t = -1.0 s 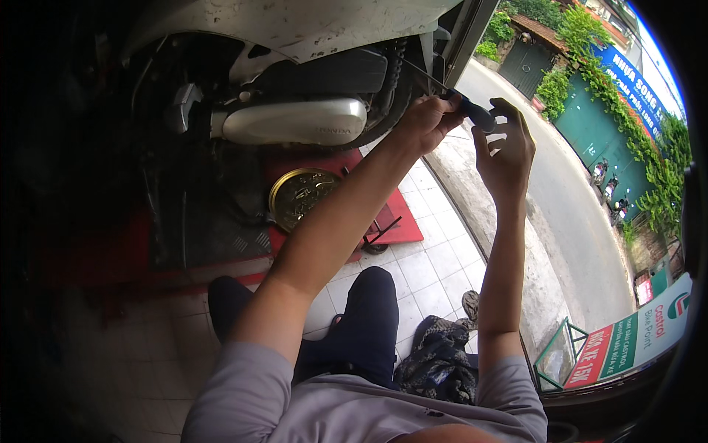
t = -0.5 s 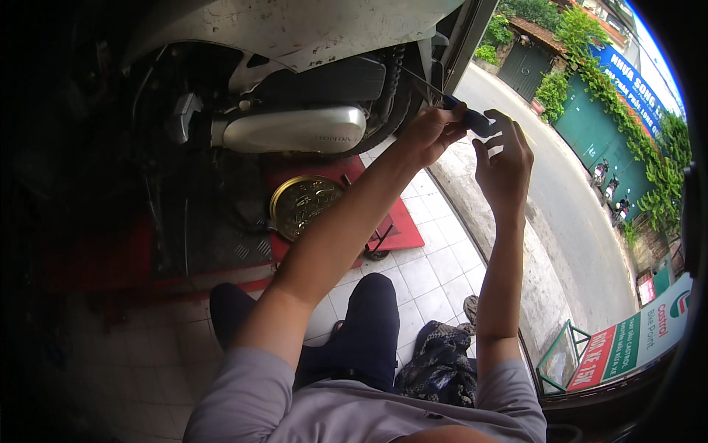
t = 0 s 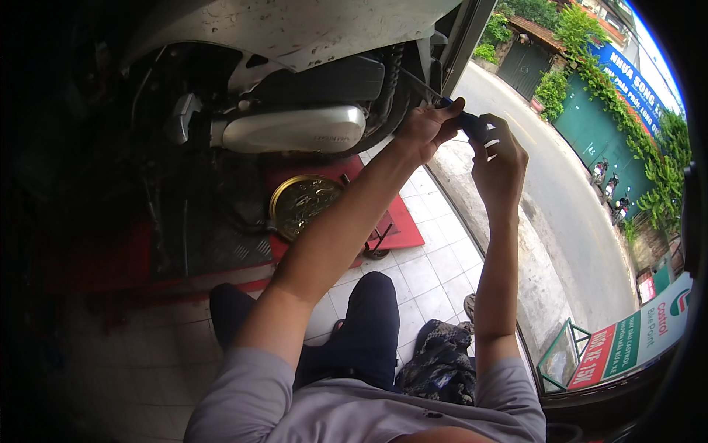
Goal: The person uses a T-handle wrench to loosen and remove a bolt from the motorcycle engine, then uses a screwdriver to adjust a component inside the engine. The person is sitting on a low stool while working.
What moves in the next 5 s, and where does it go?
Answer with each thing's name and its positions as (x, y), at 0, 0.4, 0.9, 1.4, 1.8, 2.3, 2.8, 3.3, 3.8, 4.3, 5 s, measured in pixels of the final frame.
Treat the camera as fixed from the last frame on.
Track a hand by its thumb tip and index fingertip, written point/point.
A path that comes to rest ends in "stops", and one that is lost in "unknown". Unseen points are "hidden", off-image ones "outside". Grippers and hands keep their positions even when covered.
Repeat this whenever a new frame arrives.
right hand: (479, 131)/(486, 123) (479, 141)/(485, 125) (475, 129)/(478, 132) (474, 127)/(480, 138) (472, 128)/(477, 139) (476, 127)/(478, 137) (469, 131)/(478, 136) (472, 129)/(480, 128) (469, 132)/(478, 118) (465, 133)/(482, 114) (460, 127)/(470, 120)

